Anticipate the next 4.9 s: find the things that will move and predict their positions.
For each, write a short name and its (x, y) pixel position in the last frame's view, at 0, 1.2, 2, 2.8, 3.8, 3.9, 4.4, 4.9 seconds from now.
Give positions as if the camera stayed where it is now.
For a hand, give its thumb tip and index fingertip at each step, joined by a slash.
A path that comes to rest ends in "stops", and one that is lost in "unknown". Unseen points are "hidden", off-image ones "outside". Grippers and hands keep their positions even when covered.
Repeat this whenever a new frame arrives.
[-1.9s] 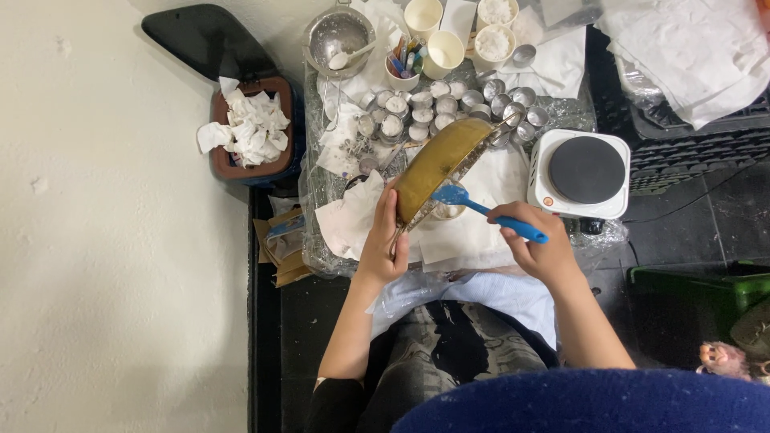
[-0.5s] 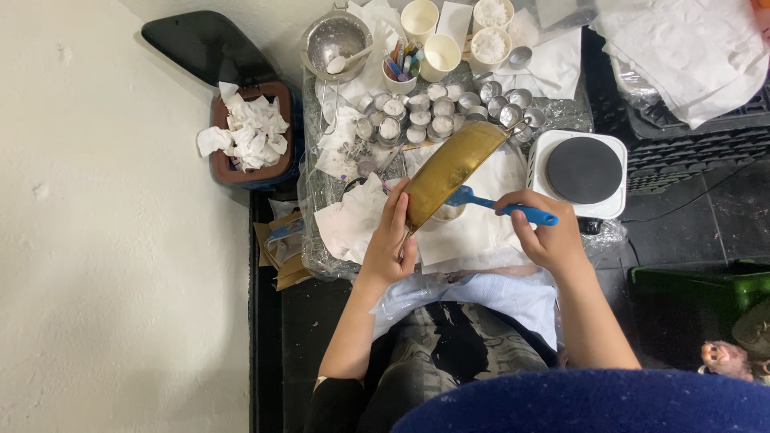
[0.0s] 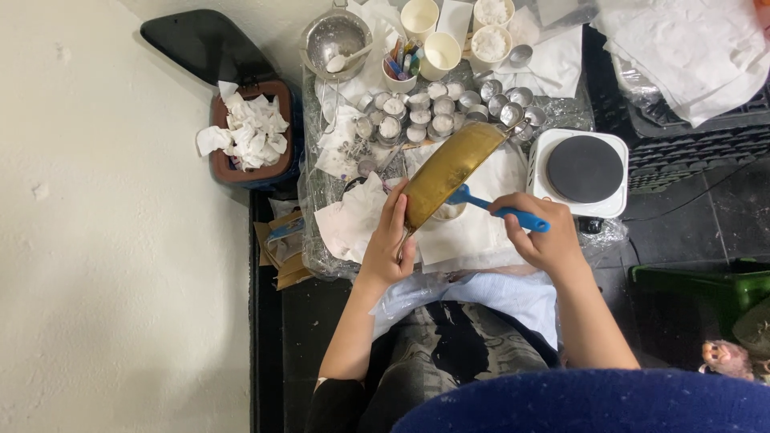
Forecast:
gold metal pan: (452, 172) (349, 166) (340, 168) (338, 167) (328, 175) (326, 176) (326, 176) (341, 181)
blue silicone spatula: (493, 207) (380, 176) stops
paper cup with white flakes: (448, 207) (448, 207) (448, 207) (448, 207) (448, 207) (448, 207) (441, 196) (490, 172)
left hand: (412, 236)/(405, 193) (334, 233)/(334, 210) (325, 238)/(324, 214) (323, 238)/(321, 212) (318, 244)/(313, 218) (316, 244)/(311, 218) (315, 245)/(312, 219) (319, 248)/(320, 221)
right hand: (504, 213)/(495, 209) (491, 197)/(486, 181) (466, 192)/(467, 185) (461, 212)/(468, 209) (464, 184)/(455, 168) (463, 186)/(453, 162) (445, 208)/(437, 184) (474, 199)/(487, 148)

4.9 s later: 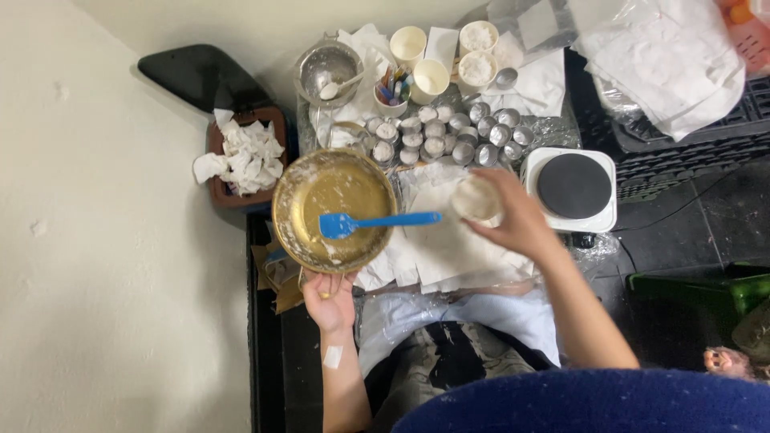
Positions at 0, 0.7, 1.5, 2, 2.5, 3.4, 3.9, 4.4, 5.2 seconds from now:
gold metal pan: (334, 210) (464, 218) (465, 202) stops
paper cup with white flakes: (476, 201) (551, 91) (554, 85) stops
white paper towel: (374, 274) (374, 274) (374, 274) (374, 274) (374, 274) (374, 274) (374, 274) (374, 274) (361, 232)
left hand: (315, 277)/(315, 250) (406, 243)/(420, 231) (468, 244)/(457, 209) (518, 235)/(521, 192) (442, 198)/(479, 173) (424, 206)/(464, 184) (407, 196)/(439, 175) (409, 203)/(451, 191) (373, 248)/(348, 229)
right hand: (465, 224)/(474, 173) (535, 115)/(554, 69) (481, 226)/(473, 209) (540, 186)/(484, 192) (456, 234)/(475, 175) (457, 216)/(460, 181) (411, 242)/(409, 202) (436, 203)/(444, 166) (469, 213)/(463, 178)

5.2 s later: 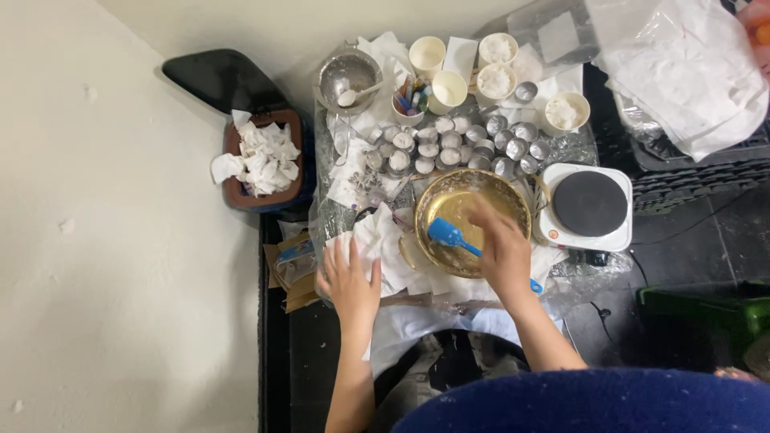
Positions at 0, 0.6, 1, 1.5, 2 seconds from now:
white paper towel: (371, 247) (387, 238) (472, 221) (448, 239) (438, 236)
left hand: (381, 261)/(356, 241) (367, 248)/(368, 233) (452, 229)/(446, 212) (412, 218)/(437, 201) (427, 198)/(442, 165)
right hand: (480, 234)/(476, 199) (499, 217)/(493, 187) (494, 225)/(474, 210) (458, 269)/(455, 253) (435, 232)/(442, 184)

